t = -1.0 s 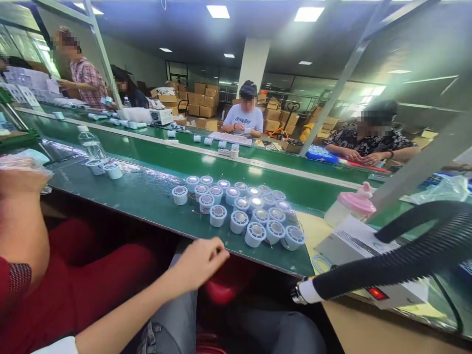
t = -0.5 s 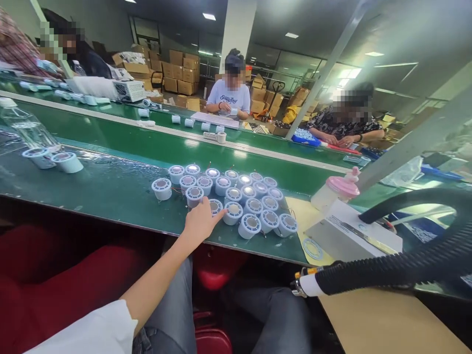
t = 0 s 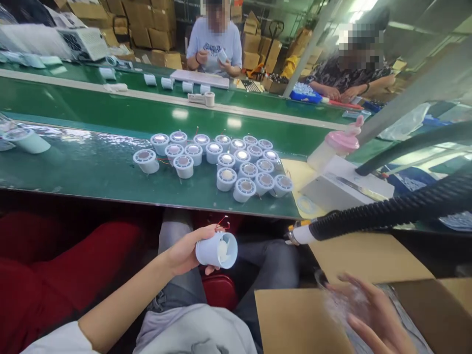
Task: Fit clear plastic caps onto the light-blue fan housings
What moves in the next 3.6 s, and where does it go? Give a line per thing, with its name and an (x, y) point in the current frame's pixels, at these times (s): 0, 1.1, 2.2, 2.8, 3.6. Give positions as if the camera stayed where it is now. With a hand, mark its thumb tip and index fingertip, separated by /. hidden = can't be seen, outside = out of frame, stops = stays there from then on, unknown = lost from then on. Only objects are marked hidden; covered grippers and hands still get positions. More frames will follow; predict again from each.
light-blue fan housing: (218, 251) (234, 256) (247, 274) (251, 280) (253, 284)
clear plastic cap: (344, 303) (248, 262) (255, 278) (259, 284) (261, 288)
left hand: (217, 233)/(220, 237) (241, 283)/(245, 242) (237, 310)/(256, 247) (236, 313)/(259, 254) (239, 314)/(263, 266)
right hand: (345, 304)/(341, 275) (249, 259)/(247, 273) (259, 302)/(259, 262) (269, 288)/(263, 267) (268, 254)/(265, 325)

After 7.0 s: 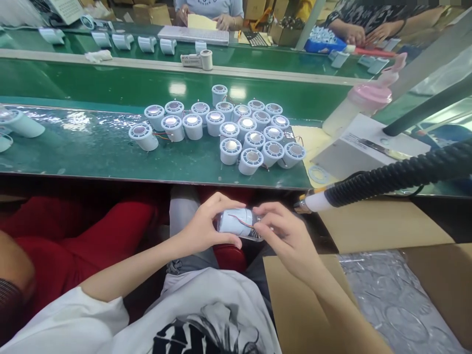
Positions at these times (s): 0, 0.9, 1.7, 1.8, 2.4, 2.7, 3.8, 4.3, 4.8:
light-blue fan housing: (236, 222) (241, 231) (244, 237) (245, 237) (247, 233) (251, 236) (251, 234) (256, 236) (190, 218)
clear plastic cap: (251, 225) (250, 234) (253, 239) (254, 239) (254, 235) (256, 237) (257, 236) (261, 240) (193, 219)
left hand: (243, 247)/(244, 207) (239, 260)/(252, 207) (235, 268)/(256, 214) (234, 266)/(257, 215) (241, 258)/(254, 209) (239, 260)/(258, 208) (239, 273)/(249, 215) (244, 238)/(251, 222) (196, 214)/(199, 210)
right hand: (256, 224)/(259, 239) (256, 254)/(256, 221) (263, 229)/(257, 228) (264, 225)/(256, 230) (258, 255)/(256, 225) (262, 253)/(254, 221) (362, 303)/(372, 294) (284, 272)/(299, 238) (194, 224)/(203, 203)

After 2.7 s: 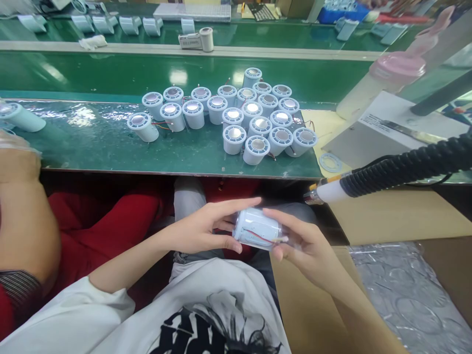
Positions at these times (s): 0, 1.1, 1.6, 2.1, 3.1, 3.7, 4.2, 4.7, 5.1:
light-blue fan housing: (256, 229) (256, 227) (262, 230) (193, 210) (103, 216) (33, 131) stops
light-blue fan housing: (142, 127) (142, 127) (142, 127) (142, 127) (142, 127) (142, 127) (176, 167) (236, 214) (242, 222)
clear plastic cap: (262, 231) (263, 230) (268, 233) (195, 211) (106, 214) (37, 133) stops
clear plastic cap: hidden hidden hidden hidden hidden hidden (231, 216) (262, 218) (257, 226)
left hand: (244, 253)/(263, 199) (244, 267)/(254, 207) (248, 231)/(256, 213) (198, 206)/(202, 201) (127, 217)/(136, 202) (46, 120)/(31, 110) (165, 143)/(181, 156) (243, 218)/(247, 204) (242, 247)/(255, 204)
right hand: (268, 245)/(259, 213) (370, 293)/(382, 284) (291, 264)/(307, 230) (197, 216)/(206, 195) unknown

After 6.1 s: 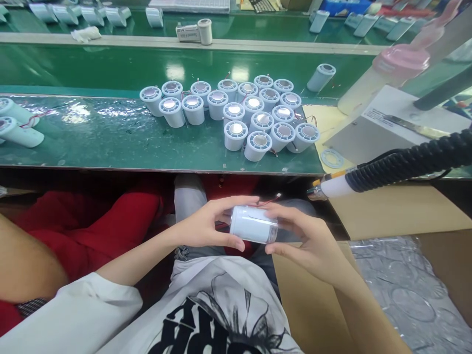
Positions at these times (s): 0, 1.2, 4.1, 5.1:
light-blue fan housing: (250, 224) (250, 230) (136, 143) (136, 143)
light-blue fan housing: (235, 135) (235, 135) (213, 165) (239, 211)
clear plastic cap: (260, 226) (261, 232) (138, 144) (138, 144)
clear plastic cap: hidden hidden (286, 231) (254, 217)
left hand: (246, 252)/(261, 200) (238, 258)/(262, 208) (210, 152)/(217, 158) (248, 224)/(249, 196)
right hand: (265, 245)/(263, 214) (270, 209)/(260, 221) (275, 241)/(264, 218) (254, 210)/(254, 223)

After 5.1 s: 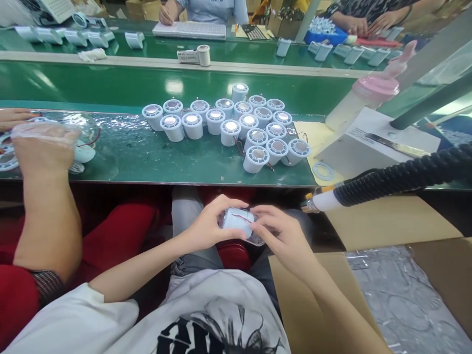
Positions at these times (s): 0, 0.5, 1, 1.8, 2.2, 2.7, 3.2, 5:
light-blue fan housing: (237, 223) (245, 228) (250, 234) (250, 240) (250, 241) (252, 239) (255, 240) hidden
clear plastic cap: (253, 230) (255, 230) (259, 236) (260, 242) (260, 244) (262, 242) (262, 242) hidden
left hand: (247, 237)/(248, 208) (248, 252)/(255, 214) (248, 261)/(260, 211) (241, 267)/(261, 216) (238, 268)/(261, 218) (243, 264)/(260, 220) (245, 270)/(261, 215) unknown
right hand: (253, 224)/(252, 236) (268, 225)/(264, 228) (260, 258)/(264, 226) (266, 243)/(265, 226) (267, 223)/(257, 231) (276, 215)/(251, 252) (264, 262)/(260, 221) unknown

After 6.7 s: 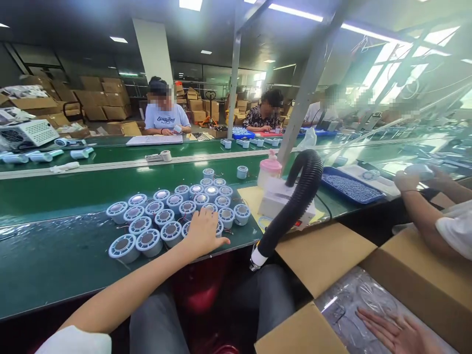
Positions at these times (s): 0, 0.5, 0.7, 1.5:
light-blue fan housing: (217, 228) (206, 257) (210, 294) (221, 320)
clear plastic cap: hidden (316, 325) (254, 330) (234, 320)
left hand: (228, 240)/(217, 221) (209, 236)/(212, 246) (210, 267)/(219, 293) outside/(231, 296)
right hand: (393, 303)/(373, 315) (333, 336)/(298, 323) (260, 348)/(245, 308) (236, 303)/(240, 328)

